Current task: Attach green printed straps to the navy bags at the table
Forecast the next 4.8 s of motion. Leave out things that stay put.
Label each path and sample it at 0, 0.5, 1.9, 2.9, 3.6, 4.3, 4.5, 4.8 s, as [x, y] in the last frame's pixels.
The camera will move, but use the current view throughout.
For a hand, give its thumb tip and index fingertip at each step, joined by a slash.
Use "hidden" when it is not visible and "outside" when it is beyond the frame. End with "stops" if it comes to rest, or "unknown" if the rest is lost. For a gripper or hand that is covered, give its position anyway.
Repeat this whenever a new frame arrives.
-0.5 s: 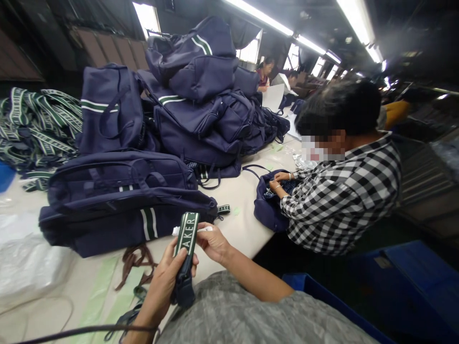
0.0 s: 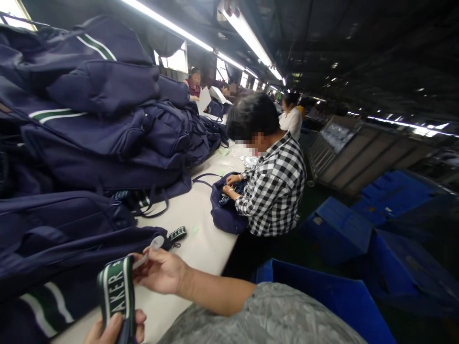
folded green printed strap: [124, 320] [134, 309] [125, 342] [139, 335] outside outside outside outside
small white wrapping band: [149, 250] [153, 280] [149, 306] [125, 336] [134, 328] [138, 329] [145, 317] [144, 323]
right hand: [143, 249]/[146, 252] [154, 291]/[155, 291] [142, 318]/[150, 303] [127, 329]/[123, 336] [131, 337]/[147, 322] [140, 331]/[145, 327] [150, 321]/[149, 317] [146, 322]/[150, 315]

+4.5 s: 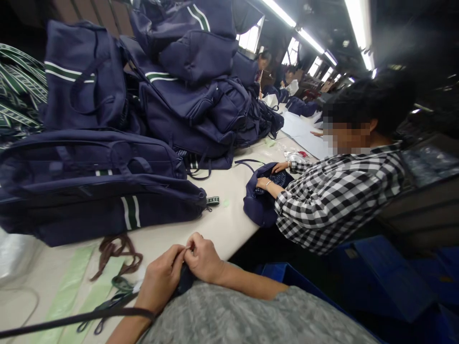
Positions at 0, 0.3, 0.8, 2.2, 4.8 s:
folded green printed strap: [184, 277] [178, 272] [179, 255] [171, 237] [239, 184]
small white wrapping band: [186, 248] [184, 251] [180, 248] [173, 234] [232, 196]
left hand: [185, 255]/[187, 257] [185, 248]/[182, 249] [174, 244]/[172, 251] [160, 229]/[161, 232] unknown
right hand: [187, 253]/[187, 250] [185, 252]/[188, 249] [187, 243]/[189, 244] [174, 235]/[183, 240] [237, 187]/[234, 193]

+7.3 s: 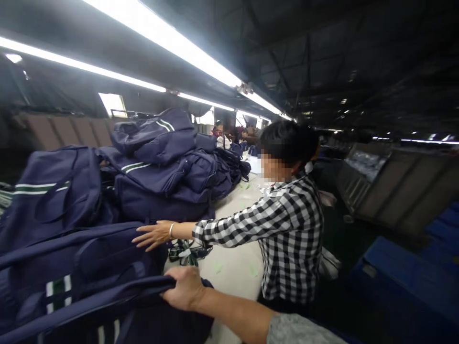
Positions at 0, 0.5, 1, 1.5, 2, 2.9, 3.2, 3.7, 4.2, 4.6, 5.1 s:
navy bag with green and white stripes: [72, 263] [72, 263] [72, 263] [36, 303] [19, 332] outside [5, 328] [13, 317] outside outside [74, 306]
navy bag with green and white stripes: [115, 315] [173, 296] [178, 321] [176, 327] [179, 335] [167, 327] [167, 327] [167, 327] [167, 327] [167, 327] [175, 335]
right hand: [159, 294]/[159, 284] [218, 265]/[216, 256] [233, 279]/[225, 274] [238, 295]/[227, 292] [233, 295]/[224, 289] [121, 279]/[119, 253] [90, 252]/[103, 248] [101, 241]/[112, 237] [94, 296]/[102, 288] [145, 269]/[149, 249] [192, 286]/[195, 282]

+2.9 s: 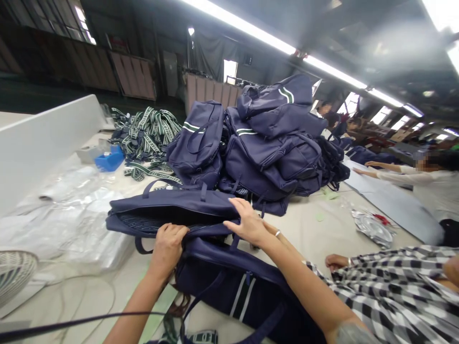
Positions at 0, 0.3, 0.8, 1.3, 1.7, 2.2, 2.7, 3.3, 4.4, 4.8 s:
navy bag with green and white stripes: [176, 215] [172, 207] [175, 202] [173, 211] [183, 214] [209, 229] stops
navy bag with green and white stripes: [240, 291] [240, 291] [240, 291] [240, 291] [240, 291] [244, 297] [245, 302] [259, 274] [257, 300] [258, 304]
left hand: [178, 236]/[190, 232] [175, 236]/[188, 236] [174, 237]/[188, 236] [180, 231]/[185, 223] [171, 263]/[168, 250] [240, 269]/[250, 257] [254, 289]/[248, 284] [272, 272]/[264, 268] [267, 282]/[254, 280] [254, 289]/[254, 281]
right hand: [226, 223]/[229, 202] [208, 187]/[213, 188] [213, 181]/[218, 182] [207, 220]/[209, 217] [236, 224]/[240, 209] [269, 270]/[272, 269] [283, 289]/[277, 283] [287, 273]/[289, 275] [288, 298]/[293, 308] [287, 306]/[288, 309]

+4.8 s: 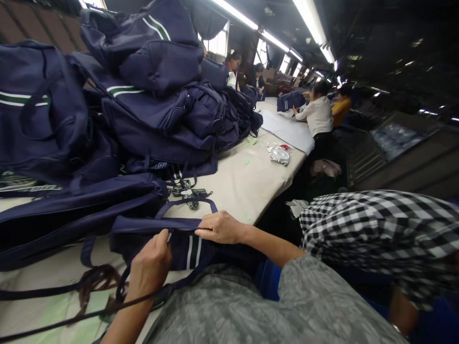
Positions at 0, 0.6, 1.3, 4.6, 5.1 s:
navy bag with green and white stripes: [79, 218] [79, 218] [79, 218] hidden [133, 143]
navy bag with green and white stripes: [186, 247] [185, 248] [184, 249] [148, 237] [152, 233]
right hand: [196, 234]/[201, 235] [192, 238]/[199, 238] [189, 240]/[200, 238] [146, 258]/[155, 249] unknown

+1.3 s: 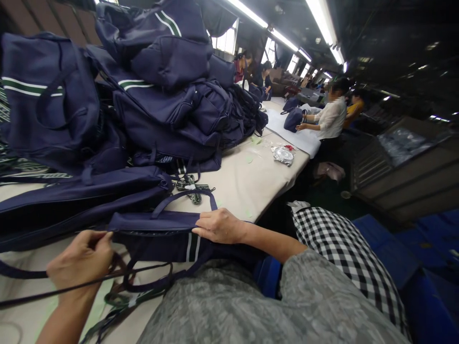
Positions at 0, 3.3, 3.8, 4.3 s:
navy bag with green and white stripes: [82, 205] hidden [142, 136] [162, 150]
navy bag with green and white stripes: [186, 241] [157, 221] [158, 216] [158, 212]
right hand: [193, 231]/[203, 230] [153, 244]/[161, 237] unknown

